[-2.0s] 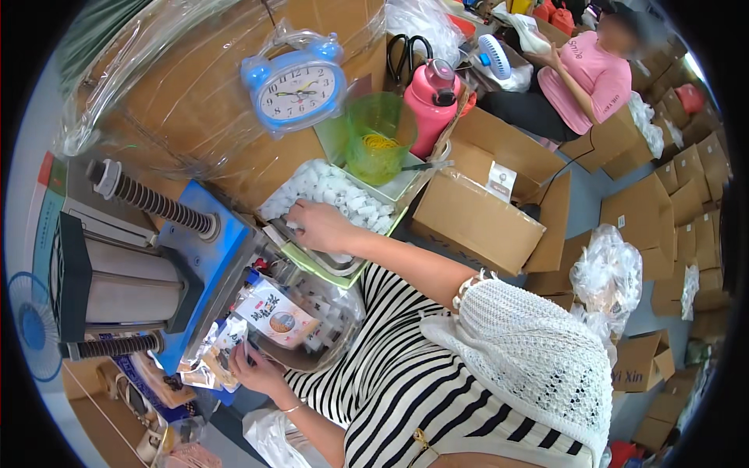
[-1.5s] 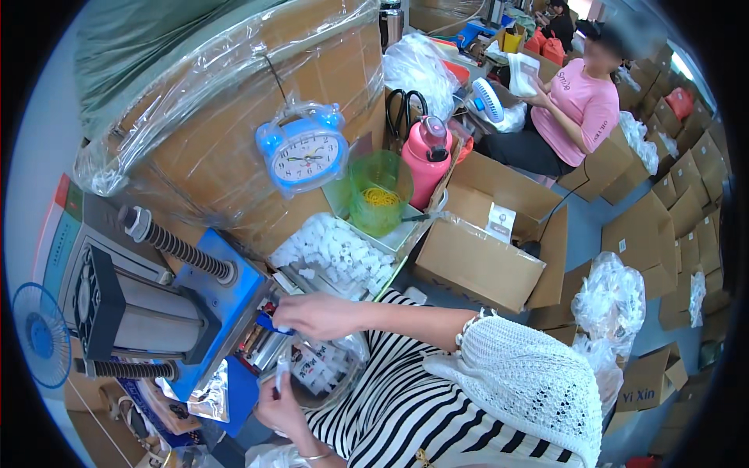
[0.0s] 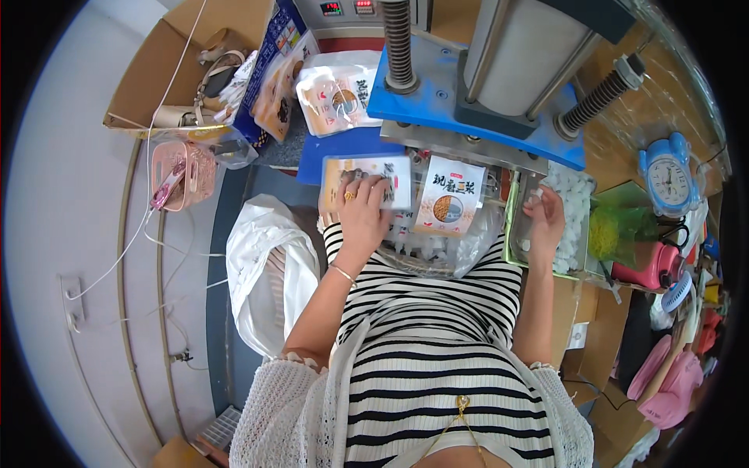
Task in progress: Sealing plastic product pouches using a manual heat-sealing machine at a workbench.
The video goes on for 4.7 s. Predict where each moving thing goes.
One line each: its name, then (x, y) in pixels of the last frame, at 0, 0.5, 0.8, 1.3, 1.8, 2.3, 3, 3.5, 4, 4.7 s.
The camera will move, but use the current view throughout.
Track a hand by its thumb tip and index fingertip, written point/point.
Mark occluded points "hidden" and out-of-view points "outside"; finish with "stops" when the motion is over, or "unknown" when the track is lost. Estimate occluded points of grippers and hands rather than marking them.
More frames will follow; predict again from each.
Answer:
printed white and orange pouch: (365, 184) (444, 224) (446, 236) (448, 207) (454, 198) hidden hidden hidden hidden hidden
small white plastic spout: (535, 197) (478, 187) (473, 188) hidden hidden hidden hidden hidden hidden hidden
clear plastic bag filled with pouches: (435, 245) (435, 245) (435, 245) (435, 245) (435, 245) (429, 227) (445, 243) (439, 232) (439, 241) (439, 230)
left hand: (394, 196)/(379, 174) (448, 224)/(440, 226) (455, 220)/(453, 224) (452, 182)/(452, 187) (382, 201)/(367, 188) (360, 187)/(359, 185) (394, 241)/(392, 237) (407, 230)/(404, 225) (406, 205)/(406, 202) (413, 222)/(416, 221)
right hand: (536, 198)/(540, 186) (489, 192)/(489, 173) (480, 193)/(481, 181) (497, 201)/(498, 191) (494, 240)/(502, 233) (491, 210)/(498, 205) (406, 240)/(407, 236) (383, 236)/(379, 227) (419, 209)/(422, 213) (419, 230)/(423, 223)

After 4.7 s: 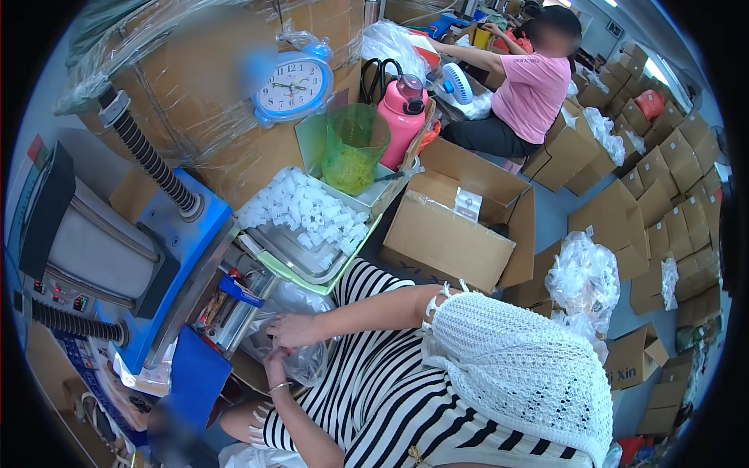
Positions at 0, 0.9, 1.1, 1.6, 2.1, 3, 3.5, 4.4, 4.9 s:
left hand: (284, 349)/(285, 345) (271, 350)/(274, 345) (274, 353)/(276, 348) (269, 364)/(271, 362) (264, 364)/(267, 363) (260, 357)/(261, 359) (235, 358)/(235, 360) (257, 354)/(255, 350) (257, 346)/(263, 342)
right hand: (290, 348)/(286, 342) (290, 362)/(284, 358) (289, 361)/(286, 356) (290, 362)/(287, 359) (287, 359)/(282, 356) (282, 353)/(280, 350) (299, 359)/(303, 357) (275, 358)/(277, 358) (270, 348)/(275, 349)

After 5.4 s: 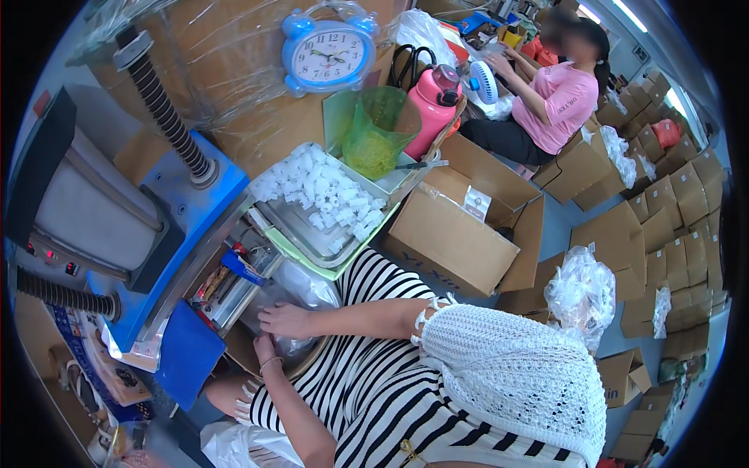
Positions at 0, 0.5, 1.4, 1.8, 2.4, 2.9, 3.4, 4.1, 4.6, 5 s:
clear plastic bag filled with pouches: (290, 316) (272, 328) (269, 371) (357, 384) (596, 275) (559, 373) (566, 357) (585, 337) stops
left hand: (263, 324)/(271, 324) (267, 323)/(267, 321) (342, 367)/(334, 363) (347, 392)/(333, 374) (455, 342)/(474, 315) (425, 338)/(433, 316) (419, 321)/(420, 305) (337, 328)/(320, 308) (338, 331)/(322, 309) unknown
right hand: (274, 331)/(273, 324) (306, 343)/(304, 341) (303, 324)/(300, 320) (368, 396)/(334, 362) (651, 285)/(651, 276) (580, 391)/(583, 396) (559, 337)/(564, 338) (319, 275)/(317, 267) (293, 271)/(294, 269) (297, 258)/(293, 261)

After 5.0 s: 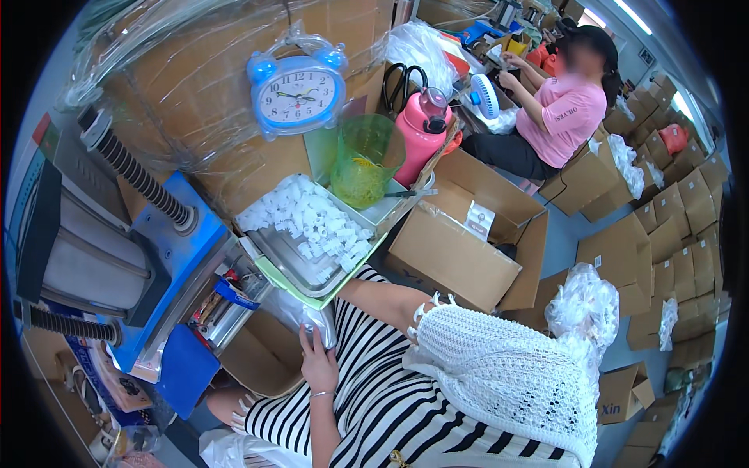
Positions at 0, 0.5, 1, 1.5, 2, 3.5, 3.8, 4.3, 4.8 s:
empty clear plastic bag: (302, 314) (303, 314) (282, 323) (305, 331) (283, 333) (290, 338) (282, 343) (284, 343) (270, 345)
right hand: (293, 279)/(290, 281) (311, 268)/(304, 273) (309, 345)/(309, 341) (289, 314)/(289, 316) (313, 286)/(311, 286) (307, 234)/(301, 237) (315, 242)/(308, 244) (301, 269)/(294, 269) (307, 354)/(301, 345)

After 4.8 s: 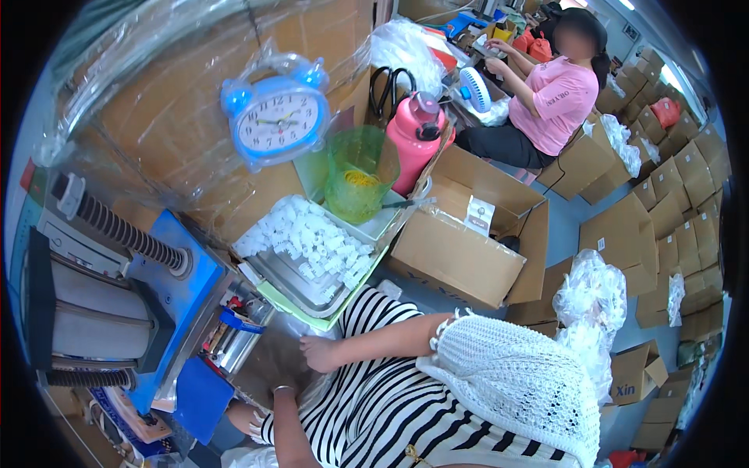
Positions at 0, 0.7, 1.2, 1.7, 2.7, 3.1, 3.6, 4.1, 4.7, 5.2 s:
empty clear plastic bag: (281, 360) (279, 356) (282, 342) stops
stack of printed pouches: hidden hidden hidden hidden outside (328, 414) (364, 407) (313, 405) (317, 389) (318, 405)
left hand: (296, 375)/(287, 366) (305, 371)/(293, 363) (312, 463)/outside outside outside (318, 432)/(317, 413) (343, 417)/(336, 400) (295, 421)/(287, 405) (304, 410)/(307, 406) (304, 418)/(303, 408)
right hand: (319, 368)/(312, 359) (336, 400)/(332, 389) (327, 261)/(320, 251) (305, 250)/(295, 239) (324, 427)/(310, 431) (347, 413)/(325, 408) (368, 307)/(372, 306) (378, 160)/(374, 154) (328, 396)/(326, 388) (322, 390)/(319, 387)

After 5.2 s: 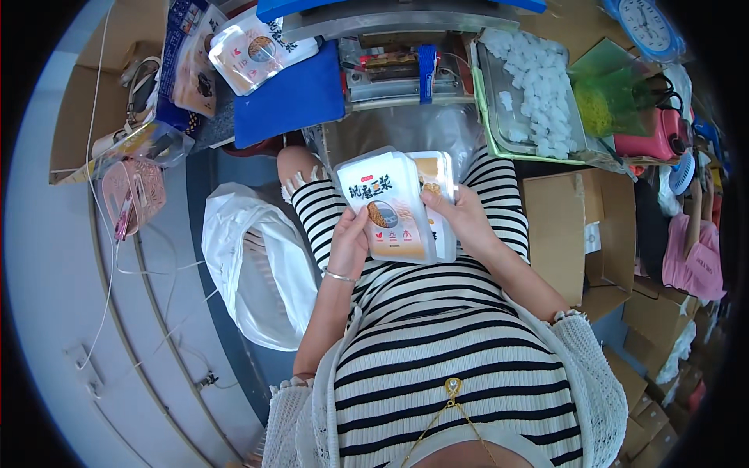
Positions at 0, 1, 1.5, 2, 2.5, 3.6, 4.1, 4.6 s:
stack of printed pouches: (393, 208) (405, 220) (382, 199) (318, 231) (313, 252) (314, 252) (300, 243) (313, 224)
left hand: (363, 208)/(371, 199) (387, 211)/(390, 196) (367, 211)/(348, 195) (299, 236)/(263, 232) (325, 253)/(284, 248) (322, 252)/(284, 251) (313, 242)/(274, 243) (316, 245)/(288, 233)
right hand: (424, 197)/(417, 194) (406, 193)/(412, 174) (405, 177)/(414, 171) (338, 231)/(334, 204) (339, 234)/(334, 224) (311, 242)/(322, 226) (295, 216)/(314, 215) (340, 192)/(332, 196)

